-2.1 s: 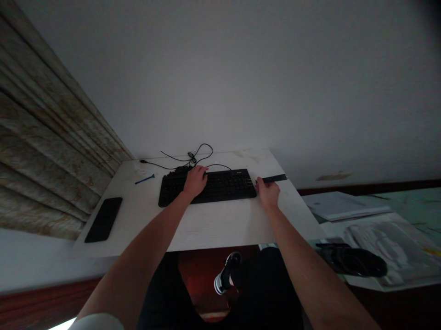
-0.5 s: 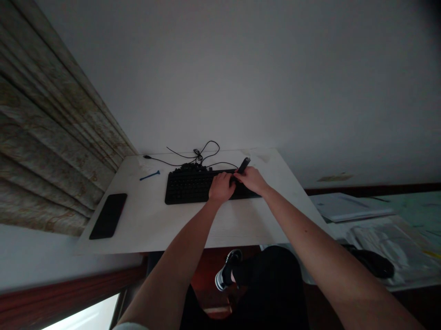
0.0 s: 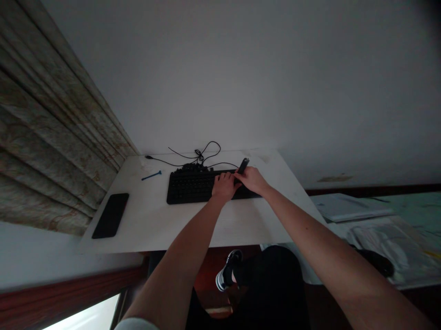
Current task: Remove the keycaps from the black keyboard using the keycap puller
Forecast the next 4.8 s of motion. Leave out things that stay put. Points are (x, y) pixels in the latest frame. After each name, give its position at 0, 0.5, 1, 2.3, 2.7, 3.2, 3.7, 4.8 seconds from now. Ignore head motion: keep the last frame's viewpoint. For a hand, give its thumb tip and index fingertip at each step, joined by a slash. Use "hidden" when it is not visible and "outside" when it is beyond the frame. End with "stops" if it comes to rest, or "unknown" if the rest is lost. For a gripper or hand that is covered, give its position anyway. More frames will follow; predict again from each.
black keycap puller: (243, 168) (242, 168) (272, 159) (280, 178) (282, 179) (267, 168) (251, 164) (246, 165)
left hand: (240, 185)/(234, 178) (239, 184)/(235, 179) (232, 178)/(232, 177) (197, 165)/(196, 160) (236, 182)/(238, 179) (240, 184)/(238, 177) stops
right hand: (235, 175)/(234, 177) (236, 173)/(235, 174) (254, 163)/(256, 166) (265, 177)/(265, 183) (266, 178)/(265, 181) (252, 171)/(253, 174) (241, 172)/(242, 176) (240, 173)/(239, 176)

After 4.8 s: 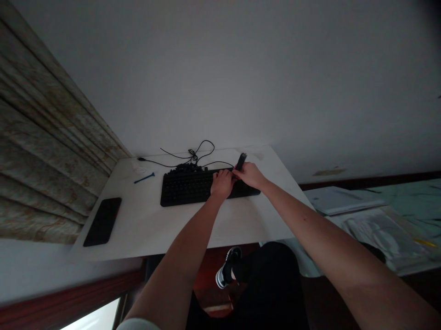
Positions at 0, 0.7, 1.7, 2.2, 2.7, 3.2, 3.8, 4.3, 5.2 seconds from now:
black keycap puller: (240, 163) (244, 141) (279, 176) (277, 176) (277, 176) (276, 173) (249, 160) (247, 162) (244, 162)
left hand: (235, 180)/(233, 177) (234, 178)/(233, 176) (215, 166)/(216, 163) (185, 165)/(184, 162) (221, 176)/(225, 173) (237, 182)/(235, 176) (239, 183)/(235, 176) (239, 183)/(236, 177) (236, 177)/(236, 175)
right hand: (234, 172)/(233, 175) (234, 155)/(237, 156) (263, 175)/(261, 180) (262, 175)/(261, 180) (262, 175)/(261, 179) (260, 173)/(261, 175) (239, 169)/(243, 172) (237, 172)/(242, 173) (239, 170)/(238, 172)

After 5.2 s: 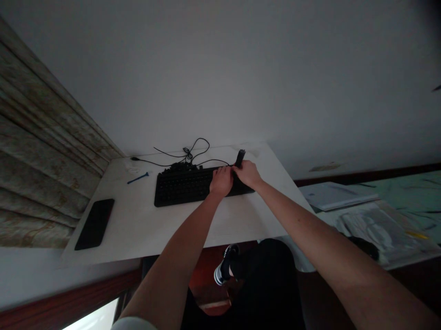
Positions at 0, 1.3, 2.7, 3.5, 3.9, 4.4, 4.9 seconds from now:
black keycap puller: (239, 159) (242, 159) (275, 173) (277, 173) (274, 169) (249, 157) (248, 158)
left hand: (231, 175)/(231, 173) (235, 177)/(232, 175) (186, 162)/(186, 161) (240, 178)/(241, 173) (236, 178)/(237, 171) (238, 176)/(238, 173) (236, 175)/(237, 174)
right hand: (234, 168)/(233, 170) (234, 163)/(233, 164) (260, 173)/(258, 178) (260, 172)/(259, 177) (256, 169)/(258, 173) (239, 166)/(242, 170) (239, 168)/(242, 171)

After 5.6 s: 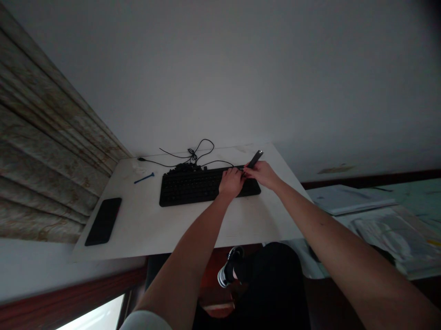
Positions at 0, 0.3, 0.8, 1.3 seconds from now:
black keycap puller: (254, 160) (252, 161) (250, 162) (253, 142)
right hand: (243, 171)/(242, 170) (243, 171)/(242, 172) (242, 171)/(241, 172) (242, 155)/(244, 156)

